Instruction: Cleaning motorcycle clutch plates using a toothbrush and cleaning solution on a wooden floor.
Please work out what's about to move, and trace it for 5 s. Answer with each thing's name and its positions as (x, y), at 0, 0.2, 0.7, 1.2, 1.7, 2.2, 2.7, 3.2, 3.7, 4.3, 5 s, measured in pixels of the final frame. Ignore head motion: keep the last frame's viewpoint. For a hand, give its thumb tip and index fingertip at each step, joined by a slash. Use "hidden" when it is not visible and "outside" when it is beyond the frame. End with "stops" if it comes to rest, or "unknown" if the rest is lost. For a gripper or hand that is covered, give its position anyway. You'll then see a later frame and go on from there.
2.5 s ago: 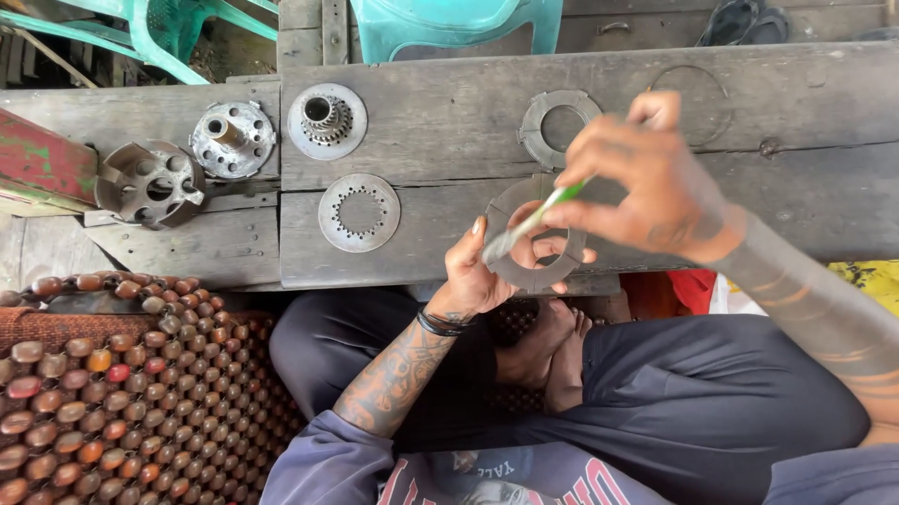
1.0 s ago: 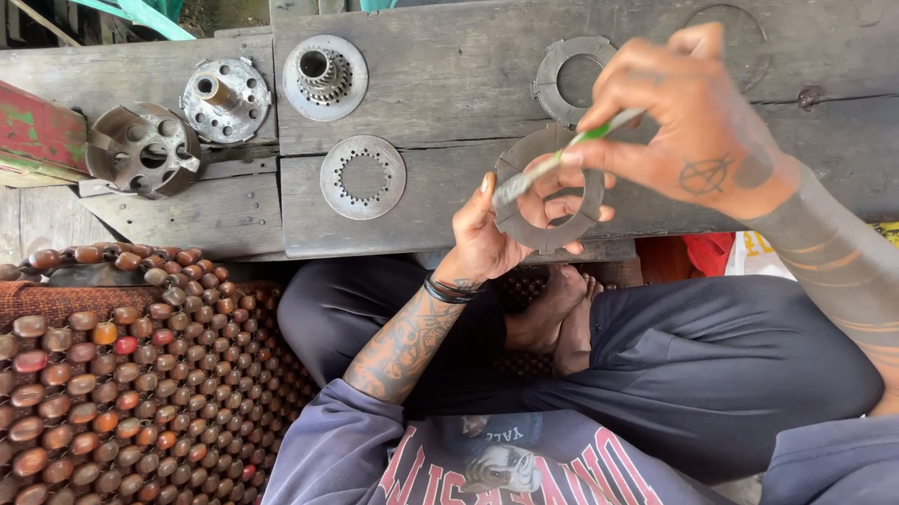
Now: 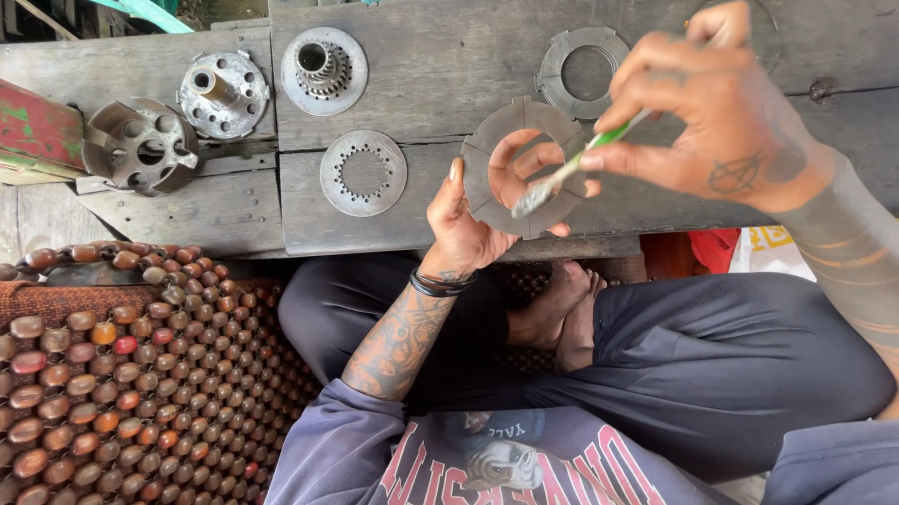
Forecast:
grey clutch friction plate: (525, 168) (529, 171) (538, 175) (521, 164) (515, 165) (506, 160) stops
green and white toothbrush: (600, 142) (588, 157) (582, 156) (602, 146) (610, 149) (618, 151) (637, 125) (645, 115) (645, 129) (659, 106) (659, 105)
left hand: (456, 163)/(532, 129) (464, 164)/(538, 133) (475, 160)/(547, 138) (451, 161)/(527, 127) (446, 163)/(522, 128) (437, 159)/(514, 124) (434, 155)/(513, 120) stops
right hand: (587, 169)/(606, 144) (574, 194)/(595, 163) (569, 185)/(589, 158) (588, 168)/(606, 138) (603, 170)/(618, 138) (606, 173)/(628, 136) (621, 148)/(639, 116) (633, 134)/(653, 103) (631, 155)/(649, 121) (650, 126)/(670, 102) (652, 125)/(664, 96)

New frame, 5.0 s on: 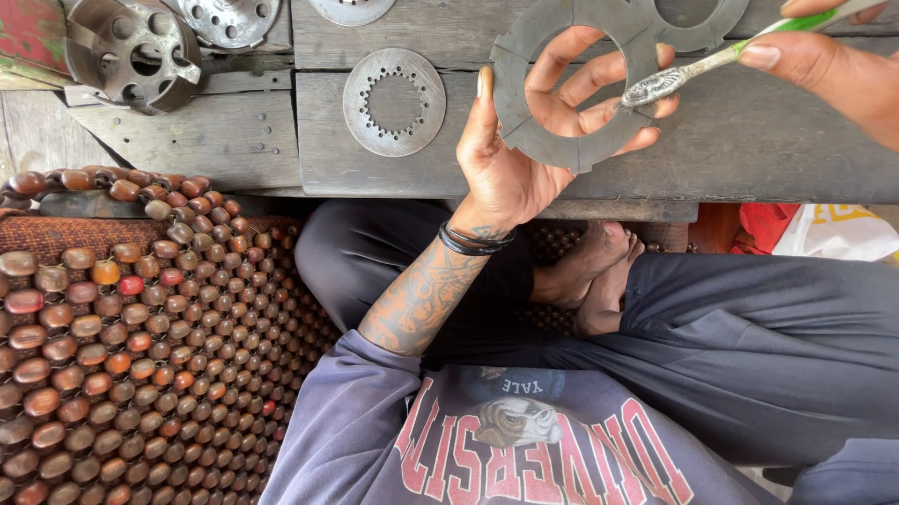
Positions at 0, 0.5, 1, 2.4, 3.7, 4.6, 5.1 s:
grey clutch friction plate: (575, 80) (576, 80) (576, 82) (588, 82) (601, 113) stops
green and white toothbrush: (780, 28) (782, 29) (781, 31) (805, 16) (782, 39) (828, 5) (790, 55)
left hand: (484, 69)/(594, 31) (485, 70)/(596, 35) (485, 70)/(597, 34) (496, 73)/(607, 33) (523, 119)/(611, 7) (522, 146)/(604, 1) (513, 109)/(607, 53)
right hand: (763, 56)/(790, 16) (764, 59)/(791, 19) (762, 59)/(790, 11) (776, 54)/(746, 71) (760, 68)/(802, 12) (801, 48)/(843, 4) (783, 79)/(818, 31)

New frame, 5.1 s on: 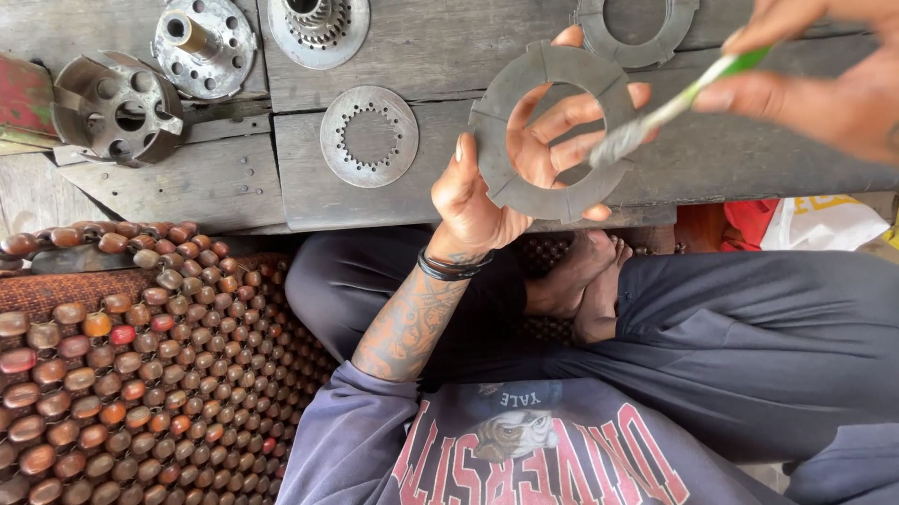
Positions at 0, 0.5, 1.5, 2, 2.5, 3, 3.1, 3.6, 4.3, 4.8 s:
grey clutch friction plate: (553, 133) (550, 139) (559, 130) (571, 135) (592, 145) (586, 142) (588, 145) (590, 146) (583, 141) (574, 131)
green and white toothbrush: (723, 67) (718, 48) (678, 36) (661, 57) (675, 37) (664, 35) (657, 62) (661, 56) (646, 127) (652, 136)
left hand: (470, 139)/(549, 82) (462, 119)/(564, 88) (483, 99)/(601, 59) (499, 111)/(598, 56) (533, 146)/(619, 99) (522, 142)/(603, 90) (527, 148)/(603, 69) (530, 143)/(614, 86) (524, 130)/(596, 67) (511, 127)/(582, 80)
right hand: (721, 89)/(744, 43) (700, 85)/(729, 41) (656, 69)/(685, 49) (644, 68)/(659, 50) (651, 54)/(660, 45) (646, 63)/(662, 47) (639, 88)/(655, 70) (640, 90)/(663, 78) (634, 136)/(656, 123) (639, 143)/(665, 133)

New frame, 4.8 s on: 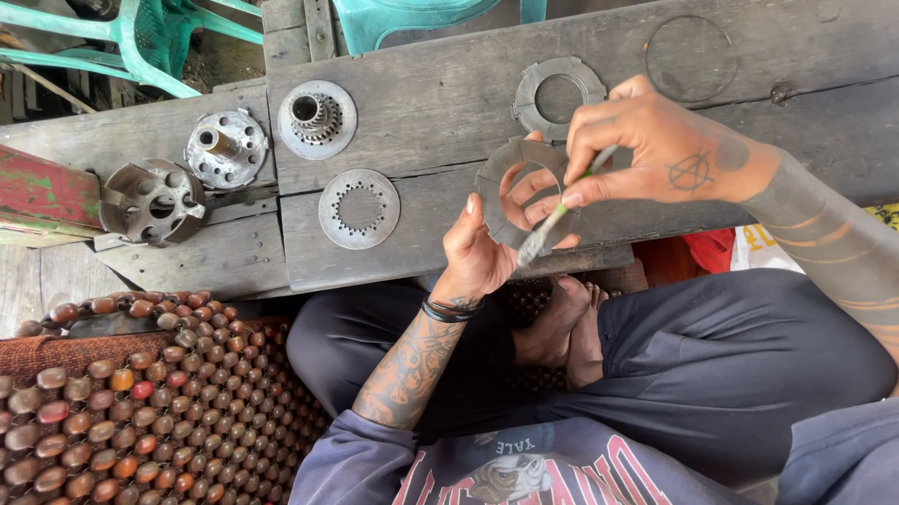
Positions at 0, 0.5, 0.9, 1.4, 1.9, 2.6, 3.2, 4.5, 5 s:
grey clutch friction plate: (527, 195) (522, 194) (513, 192) (506, 186) (495, 182) (507, 187) (521, 200) (532, 217) (535, 220)
green and white toothbrush: (576, 191) (579, 184) (590, 166) (609, 129) (608, 137) (622, 87) (625, 86) (577, 125) (576, 141)
left hand: (475, 195)/(528, 158) (469, 191)/(522, 148) (454, 186)/(516, 142) (458, 205)/(498, 121) (443, 198)/(489, 119) (452, 201)/(504, 123) (460, 207)/(532, 135) (469, 202)/(560, 162) (475, 202)/(570, 182)
right hand: (567, 197)/(585, 187) (571, 197)/(588, 189) (585, 188)/(597, 176) (602, 147)/(618, 131) (605, 146)/(616, 129) (614, 103)/(627, 86) (608, 111)/(630, 86) (567, 143)/(588, 125) (567, 158)/(587, 140)

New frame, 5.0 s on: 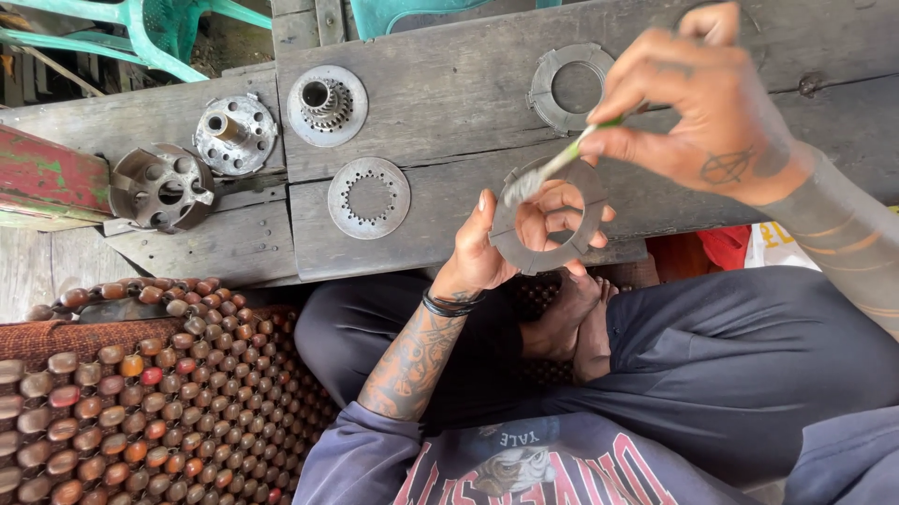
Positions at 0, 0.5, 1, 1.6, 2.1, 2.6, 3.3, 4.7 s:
grey clutch friction plate: (548, 213) (554, 231) (550, 215) (527, 193) (502, 187) (490, 183) (514, 190) (547, 134)
green and white toothbrush: (594, 130) (586, 144) (572, 174) (578, 190) (597, 151) (622, 134) (644, 76) (636, 61)
left hand: (486, 193)/(585, 174) (496, 197)/(596, 183) (489, 180)/(587, 181) (459, 169)/(549, 157) (434, 185)/(507, 117) (421, 179)/(498, 113) (438, 171)/(538, 159) (474, 166)/(521, 149)
right hand: (584, 149)/(605, 130) (584, 158)/(598, 138) (571, 185)/(583, 170) (575, 205)/(590, 183) (593, 164)/(610, 146) (620, 151)/(635, 129) (626, 97)/(652, 76) (592, 97)/(602, 118)

